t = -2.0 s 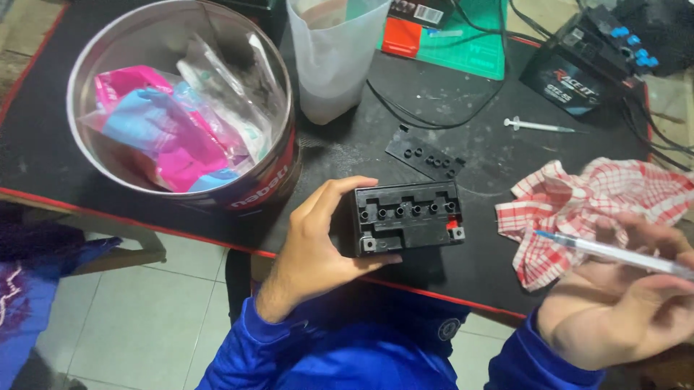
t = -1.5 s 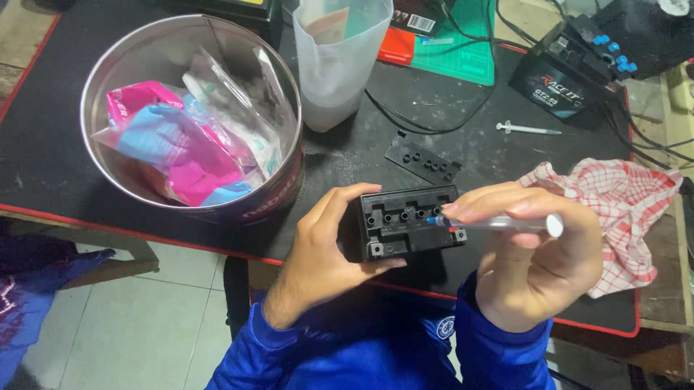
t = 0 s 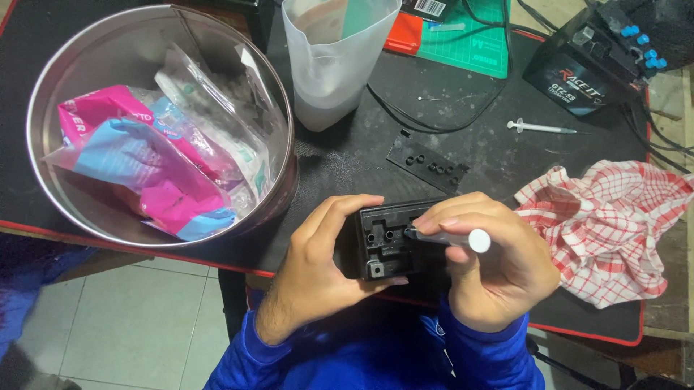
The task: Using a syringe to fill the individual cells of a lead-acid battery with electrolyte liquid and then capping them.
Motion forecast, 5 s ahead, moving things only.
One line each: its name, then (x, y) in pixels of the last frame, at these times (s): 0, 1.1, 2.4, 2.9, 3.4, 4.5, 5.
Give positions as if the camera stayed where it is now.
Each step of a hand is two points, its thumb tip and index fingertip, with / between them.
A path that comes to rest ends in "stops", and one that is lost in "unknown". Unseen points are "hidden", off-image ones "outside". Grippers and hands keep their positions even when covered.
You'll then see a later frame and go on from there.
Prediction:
large syringe with blue needle hub: (442, 236) (450, 233) (422, 221) (421, 219) (427, 211) (445, 212) (432, 215)
black battery with open cell holes: (410, 238) (411, 238) (396, 229) (413, 235) stops
left hand: (407, 280)/(378, 203) (408, 280)/(379, 204) (396, 260)/(365, 184) (390, 270)/(375, 190) (416, 218)/(427, 209) (423, 210)/(432, 202) (418, 215)/(434, 207)
right hand: (455, 246)/(448, 226) (465, 247)/(455, 220) (438, 219)/(414, 207) (508, 233)/(517, 173) (445, 217)/(432, 203) (475, 215)/(475, 205) (435, 217)/(437, 207)

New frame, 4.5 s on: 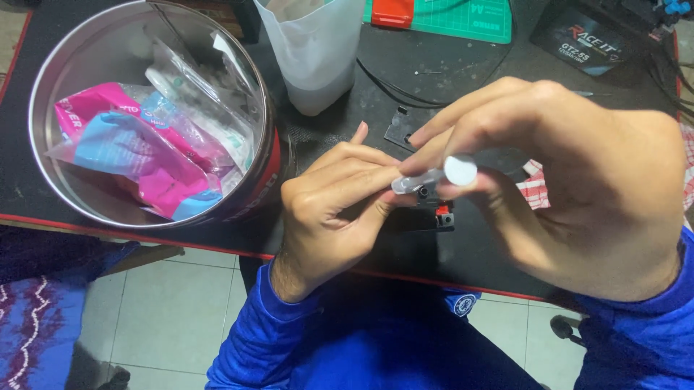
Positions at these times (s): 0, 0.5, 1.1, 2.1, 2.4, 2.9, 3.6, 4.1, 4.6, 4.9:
large syringe with blue needle hub: (419, 182) (408, 187) (404, 189) (414, 184) (413, 181) (454, 192) (458, 185) (438, 178) (430, 185) (430, 186)
left hand: (403, 184)/(409, 174) (397, 189)/(411, 179) (394, 186)/(411, 175) (398, 185)/(410, 176) (397, 186)/(402, 173) (431, 190)/(445, 174) (430, 181)/(449, 166) (423, 183)/(431, 165) (413, 186)/(428, 173) (415, 179)/(426, 172)
right hand: (433, 178)/(437, 169) (404, 187)/(407, 176) (404, 198)/(429, 198) (418, 186)/(416, 194) (409, 181)/(395, 163) (456, 159)/(418, 177) (463, 162)/(443, 165) (448, 150)/(425, 164) (435, 169)/(421, 172) (446, 148)/(439, 173)

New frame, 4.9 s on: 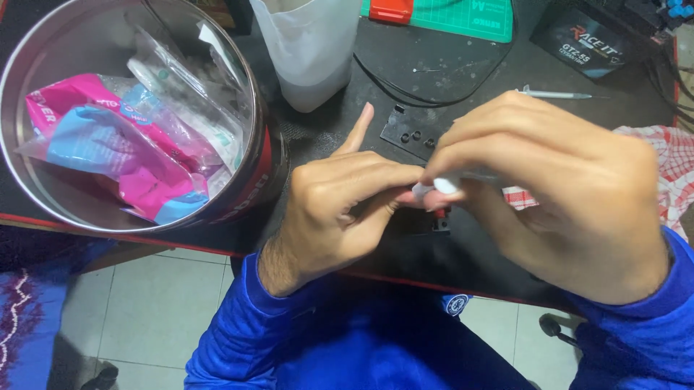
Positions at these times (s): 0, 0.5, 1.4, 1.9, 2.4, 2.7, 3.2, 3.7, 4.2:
large syringe with blue needle hub: (425, 192) (424, 195) (429, 189) (426, 188) (470, 193) (478, 191) (465, 190) (458, 189) (451, 189)
left hand: (410, 184)/(421, 177) (410, 184)/(425, 181) (407, 184)/(421, 181) (412, 190)/(413, 182) (441, 198)/(452, 181) (453, 194)/(460, 184) (449, 195)/(464, 178) (446, 194)/(459, 181) (439, 193)/(452, 180)
right hand: (443, 155)/(435, 181) (445, 159)/(435, 176) (457, 165)/(452, 169) (430, 163)/(411, 167) (463, 172)/(434, 178) (473, 188)/(460, 181) (475, 199)/(474, 179) (473, 190)/(478, 183) (440, 199)/(472, 199)

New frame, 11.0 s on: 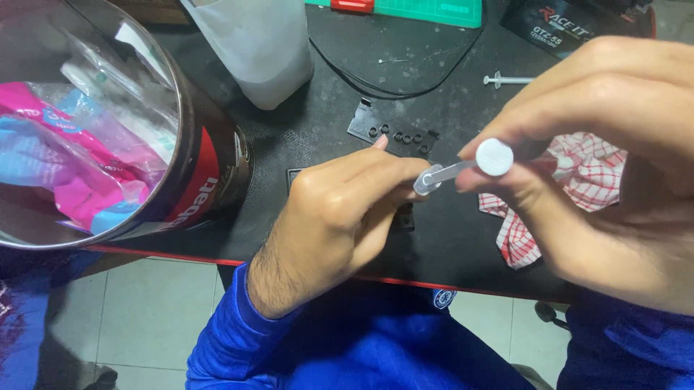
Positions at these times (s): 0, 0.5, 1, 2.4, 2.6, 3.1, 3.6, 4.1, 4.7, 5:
large syringe with blue needle hub: (436, 177) (437, 182) (419, 183) (335, 204) (312, 197) (308, 210) (309, 201) (311, 200) (320, 193) (311, 198)
left hand: (408, 186)/(428, 177) (408, 188)/(428, 179) (404, 192)/(421, 178) (309, 201)/(330, 197) (304, 197)/(315, 200) (306, 204)/(319, 188) (315, 204)/(318, 175) (312, 192)/(317, 183) (312, 194)/(323, 189) (320, 198)/(322, 186)

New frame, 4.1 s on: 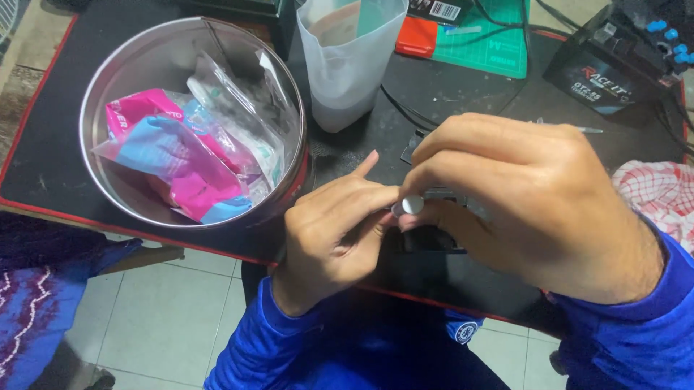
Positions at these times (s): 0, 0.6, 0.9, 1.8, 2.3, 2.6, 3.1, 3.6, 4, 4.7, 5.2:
large syringe with blue needle hub: (401, 208) (413, 203) (402, 207) (413, 225) (397, 215) (391, 208) (384, 204) (379, 210) (380, 204) stops
left hand: (395, 203)/(403, 195) (396, 204)/(406, 201) (400, 209)/(404, 198) (394, 215)/(406, 210) (376, 207)/(389, 207) (378, 206)/(384, 202) (389, 215)/(378, 195) (381, 213)/(379, 201) (375, 208)/(379, 197) (374, 208)/(377, 199) (366, 206)/(377, 196)
right hand: (406, 183)/(419, 199) (417, 205)/(423, 193) (397, 204)/(396, 183) (396, 236)/(393, 207) (386, 226)/(379, 200) (382, 226)/(375, 195) (377, 218)/(365, 189) (379, 206)/(363, 195) (373, 204)/(362, 190) (370, 200)/(372, 190) (368, 217)/(373, 194)

